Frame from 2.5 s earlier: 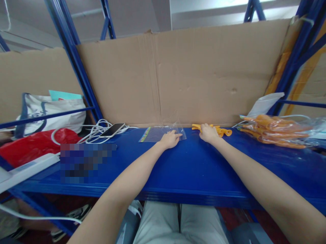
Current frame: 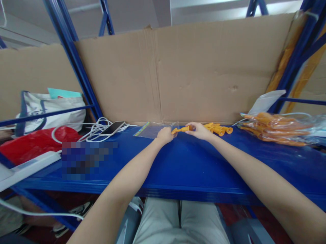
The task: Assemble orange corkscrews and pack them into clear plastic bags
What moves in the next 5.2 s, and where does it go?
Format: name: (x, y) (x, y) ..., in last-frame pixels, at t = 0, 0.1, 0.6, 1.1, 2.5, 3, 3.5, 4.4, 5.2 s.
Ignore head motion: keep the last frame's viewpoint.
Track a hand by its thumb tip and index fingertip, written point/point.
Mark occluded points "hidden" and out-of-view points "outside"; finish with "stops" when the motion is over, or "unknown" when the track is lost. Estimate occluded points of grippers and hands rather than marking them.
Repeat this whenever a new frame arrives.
clear plastic bag: (155, 131) (156, 131) (164, 127) (165, 121) (171, 133) (173, 134) (177, 131) (178, 135) (180, 137)
orange corkscrew: (183, 129) (184, 129) (184, 127) (183, 121) (178, 134) (175, 134) (180, 128) (173, 136) (170, 137)
left hand: (177, 133)/(170, 133) (176, 133)/(172, 132) (176, 129)/(177, 127) (176, 124)/(177, 122) unknown
right hand: (186, 132)/(185, 127) (185, 131)/(184, 127) (183, 130)/(181, 126) (185, 124)/(183, 119) (182, 137)/(181, 132) (181, 137)/(179, 134) (184, 133)/(182, 126) (178, 139)/(180, 137) (178, 140)/(175, 139)

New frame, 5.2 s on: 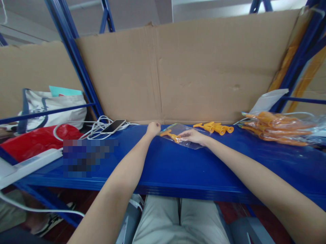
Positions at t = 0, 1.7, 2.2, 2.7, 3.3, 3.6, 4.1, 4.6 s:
clear plastic bag: (180, 136) (168, 131) (168, 132) (168, 132) (176, 136) (180, 136) (183, 136) (183, 136)
orange corkscrew: (171, 136) (162, 136) (162, 136) (162, 136) (172, 139) stops
orange corkscrew: hidden (220, 127) (197, 124) (187, 127) (184, 131) stops
left hand: (159, 127)/(162, 126) (161, 126)/(160, 123) (159, 127)/(158, 124) (161, 126)/(159, 124) (173, 129)/(174, 128) (176, 128)/(179, 131) (171, 124)/(175, 127) (173, 126)/(178, 130)
right hand: (178, 139)/(175, 138) (206, 127)/(207, 127) (202, 120)/(202, 119) (188, 128)/(190, 124) (184, 133)/(186, 129) stops

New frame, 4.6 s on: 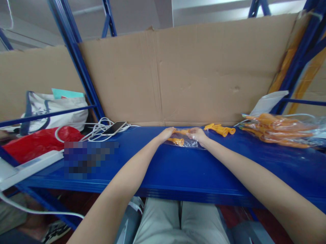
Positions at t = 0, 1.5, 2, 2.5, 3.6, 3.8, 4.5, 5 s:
clear plastic bag: (183, 138) (168, 132) (167, 132) (168, 132) (176, 137) (176, 136) (178, 139) (178, 139)
orange corkscrew: (175, 141) (163, 137) (163, 137) (163, 137) (170, 141) (170, 141) (169, 143) (168, 143)
orange corkscrew: (182, 132) (165, 129) (165, 129) (165, 129) (173, 131) (173, 132) stops
orange corkscrew: (220, 130) (212, 136) (205, 133) (202, 130) (187, 134) (192, 131) (190, 132) (189, 131)
left hand: (174, 127)/(178, 131) (162, 128)/(160, 128) (161, 129)/(161, 130) (161, 129)/(163, 131) (171, 129)/(171, 129) (171, 129)/(171, 132) (171, 130)/(171, 135) (170, 127)/(171, 131)
right hand: (185, 133)/(187, 131) (204, 131)/(205, 135) (206, 132)/(202, 131) (204, 130)/(200, 129) (189, 135)/(186, 135) (194, 132)/(191, 133) (193, 133)/(190, 133) (191, 133)/(189, 133)

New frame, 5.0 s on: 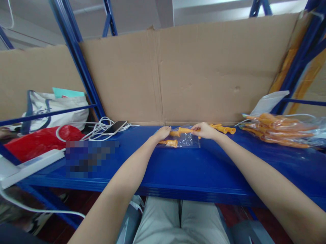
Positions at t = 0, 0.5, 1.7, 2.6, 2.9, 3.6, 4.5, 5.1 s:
clear plastic bag: (178, 138) (178, 139) (180, 138) (181, 137) (181, 137) (182, 137) (181, 133) (171, 130)
orange corkscrew: (169, 143) (169, 143) (172, 143) (173, 141) (173, 141) (177, 141) (176, 138) hidden
orange corkscrew: (189, 131) (191, 130) (184, 134) (182, 132) (182, 132) (179, 132) (180, 130) hidden
left hand: (170, 127)/(171, 130) (170, 128)/(170, 131) (171, 126)/(173, 128) (171, 128)/(170, 131) (171, 128)/(170, 131) (175, 130)/(177, 130) (175, 131)/(175, 133) (165, 129)/(165, 132)
right hand: (191, 132)/(189, 133) (194, 131)/(192, 131) (190, 136)/(184, 133) (192, 135)/(190, 137) (193, 136)/(190, 138) (181, 134)/(180, 136) (206, 125)/(203, 122) (216, 128)/(215, 125)

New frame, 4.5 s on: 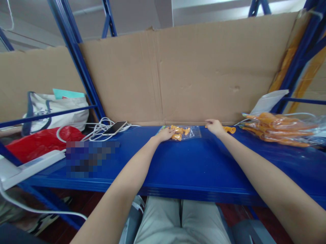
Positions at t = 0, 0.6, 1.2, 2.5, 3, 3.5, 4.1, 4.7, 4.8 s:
clear plastic bag: (181, 133) (171, 130) (171, 130) (171, 130) (173, 131) (177, 131) (182, 134) stops
orange corkscrew: (228, 129) (225, 128) (210, 131) (204, 129) (193, 131) (190, 131) stops
left hand: (175, 131)/(175, 133) (165, 129)/(165, 132) (165, 129)/(165, 132) (166, 129)/(165, 132) (167, 128)/(169, 129) (169, 130)/(171, 126) (175, 131)/(176, 127) stops
right hand: (206, 125)/(203, 121) (216, 128)/(215, 125) (202, 128)/(203, 130) (207, 131)/(209, 132) (197, 133)/(198, 133) (193, 133)/(193, 134) (194, 133)/(192, 134) (195, 126)/(196, 125) (195, 126)/(196, 125)

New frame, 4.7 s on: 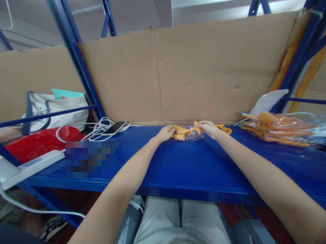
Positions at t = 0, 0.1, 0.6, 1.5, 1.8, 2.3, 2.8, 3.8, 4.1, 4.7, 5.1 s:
clear plastic bag: (183, 134) (183, 134) (183, 134) (184, 133) (184, 132) (178, 130) (172, 128) (178, 130) (181, 131) (183, 131) (186, 133)
orange corkscrew: (188, 130) (188, 130) (187, 132) (184, 131) (183, 130) (177, 128) (172, 127) hidden hidden hidden hidden
orange corkscrew: (224, 129) (224, 129) (224, 129) (224, 129) (224, 129) (222, 126) (208, 132) (197, 129) (197, 130) (196, 130) (193, 131)
left hand: (174, 129)/(176, 128) (174, 129)/(176, 128) (174, 128)/(176, 127) (174, 129)/(175, 126) (176, 131)/(177, 128) (170, 128)/(170, 125) (165, 127)/(165, 124) (172, 129)/(173, 128) (174, 129)/(174, 129) (175, 130)/(176, 127) (179, 131)/(181, 129)
right hand: (195, 126)/(196, 125) (194, 126)/(195, 125) (191, 128)/(190, 131) (190, 133)/(191, 130) (191, 130)/(191, 127) (217, 126)/(217, 122) (210, 127)/(206, 129) (200, 129)/(199, 130) (198, 131)/(200, 132) (197, 132)/(198, 132) (194, 131)/(195, 132)

